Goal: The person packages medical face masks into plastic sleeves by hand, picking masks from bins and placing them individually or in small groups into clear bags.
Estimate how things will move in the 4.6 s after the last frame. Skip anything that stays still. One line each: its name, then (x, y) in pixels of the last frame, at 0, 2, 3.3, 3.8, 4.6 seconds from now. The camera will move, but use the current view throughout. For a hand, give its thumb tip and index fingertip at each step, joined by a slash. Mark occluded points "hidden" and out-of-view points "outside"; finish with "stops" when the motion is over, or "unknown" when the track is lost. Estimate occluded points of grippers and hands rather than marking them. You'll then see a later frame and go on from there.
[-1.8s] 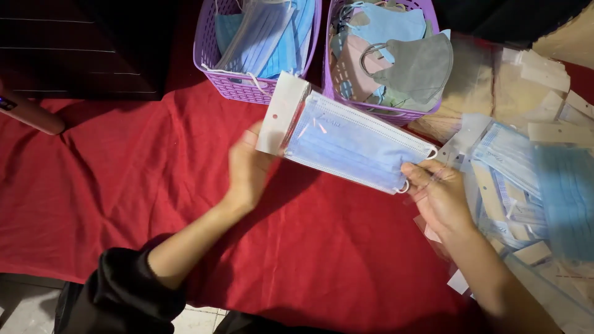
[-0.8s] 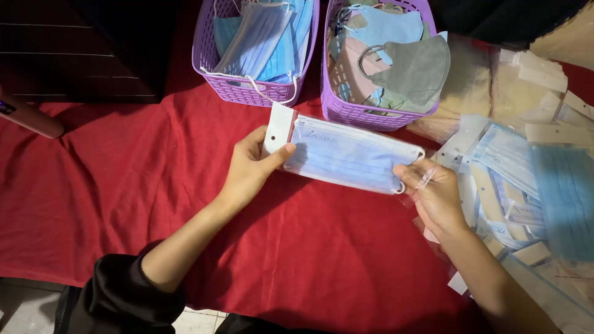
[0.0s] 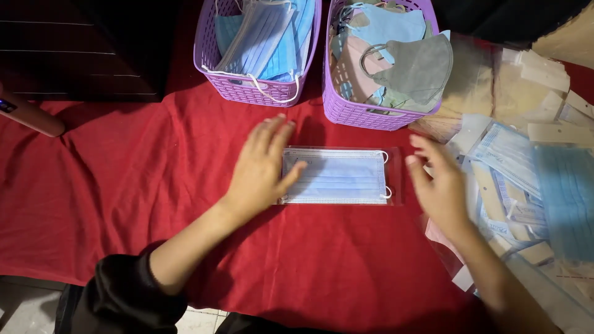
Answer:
blue mask in clear sleeve: (329, 176) outside outside stops
pale blue and white surgical mask: (256, 39) (256, 39) (256, 39) (268, 32) (320, 114)
left hand: (310, 172)/(301, 129) (335, 206)/(338, 158) (313, 138)/(315, 129) (264, 64)/(256, 54) (291, 120)/(306, 115)
right hand: (397, 164)/(402, 139) outside (340, 216)/(337, 178) (343, 220)/(340, 181) (389, 181)/(390, 145)

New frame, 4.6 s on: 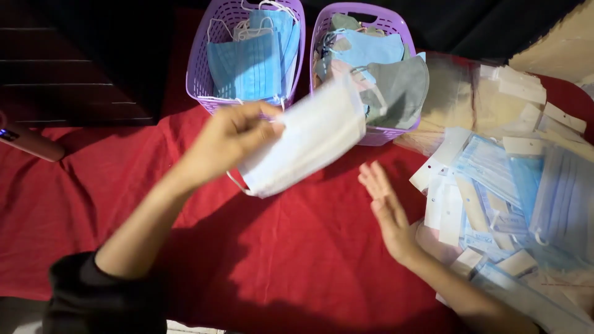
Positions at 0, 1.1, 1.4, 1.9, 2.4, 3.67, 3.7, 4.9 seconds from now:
pale blue and white surgical mask: (304, 137) (343, 186) (347, 198) (339, 205) (336, 216) (334, 214) (335, 213) (338, 202)
clear plastic sleeve with white header: hidden hidden hidden hidden (514, 111) (517, 147) (505, 155) (367, 186)
left hand: (278, 144)/(293, 138) (301, 186)/(293, 156) (311, 199)/(312, 183) (307, 193)/(308, 191) (303, 193)/(307, 191) (300, 194)/(307, 186) (300, 193)/(308, 184) (309, 195)/(301, 158)
right hand: (377, 197)/(377, 162) (387, 196)/(383, 187) (387, 193)/(382, 184) (440, 186)/(435, 157) (501, 113)/(515, 117) (490, 160)/(485, 158) (471, 168)/(470, 164) (389, 196)/(392, 174)

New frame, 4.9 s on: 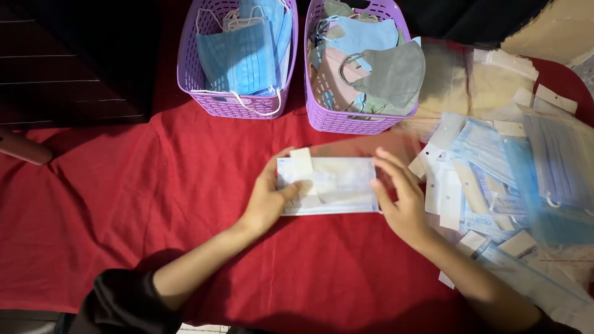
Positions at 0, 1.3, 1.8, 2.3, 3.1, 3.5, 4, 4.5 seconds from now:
pale blue and white surgical mask: (329, 186) (312, 168) (335, 185) (336, 181) (345, 175) (345, 180) stops
clear plastic sleeve with white header: (357, 169) (340, 173) (362, 198) (355, 201) (300, 187) (295, 181) (284, 174) (278, 203)
left hand: (300, 181)/(291, 145) (272, 169)/(275, 130) (297, 182)/(295, 154) (297, 184)/(284, 173) (322, 181)/(328, 165) (326, 180)/(331, 156) (309, 167)/(315, 158) (301, 161)/(307, 151)
right hand: (379, 177)/(381, 155) (392, 175)/(391, 153) (370, 181)/(365, 177) (371, 177)/(367, 176) (372, 170)/(375, 153) (373, 172)/(373, 159) stops

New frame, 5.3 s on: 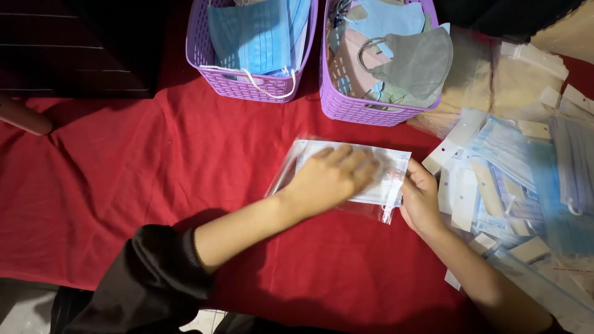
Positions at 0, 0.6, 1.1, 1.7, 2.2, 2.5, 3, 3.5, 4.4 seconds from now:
pale blue and white surgical mask: (360, 173) (355, 172) (353, 173) (426, 146) (424, 149) (407, 154) (412, 163) (401, 162) (381, 165)
clear plastic sleeve with white header: (325, 188) (316, 190) (296, 170) (302, 164) (305, 166) (304, 173) (294, 174) stops
left hand: (367, 180)/(372, 163) (336, 182)/(331, 161) (322, 154)/(328, 144) (321, 145)/(323, 129) (324, 147)/(333, 123) (328, 154)/(341, 136) (330, 145)/(339, 130) (334, 139)/(339, 124) (340, 152)/(350, 136)
right hand: (390, 171)/(386, 159) (386, 168)/(386, 152) (389, 171)/(389, 156) (483, 148)/(501, 148) (473, 159)/(488, 191) (456, 163)/(467, 157) (459, 163)/(475, 167) (450, 166)/(458, 149) (424, 168)/(428, 154)

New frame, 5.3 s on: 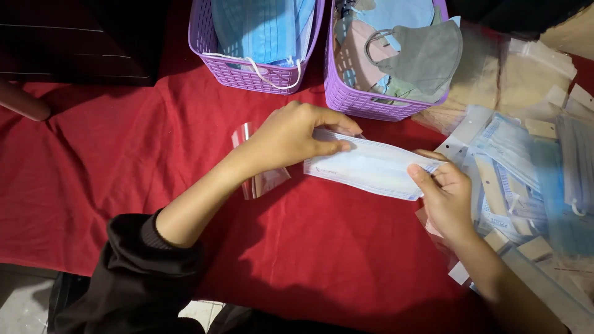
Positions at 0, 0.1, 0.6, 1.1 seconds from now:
pale blue and white surgical mask: (369, 166) (363, 167) (375, 148) (347, 126)
clear plastic sleeve with white header: (292, 164) (292, 162) (319, 128) (326, 122)
left hand: (349, 151)/(360, 132) (349, 151)/(359, 129) (320, 189)/(323, 197) (297, 115)/(298, 113)
right hand: (411, 169)/(413, 153) (402, 170)/(404, 156) (416, 156)/(415, 143) (402, 154)/(401, 130)

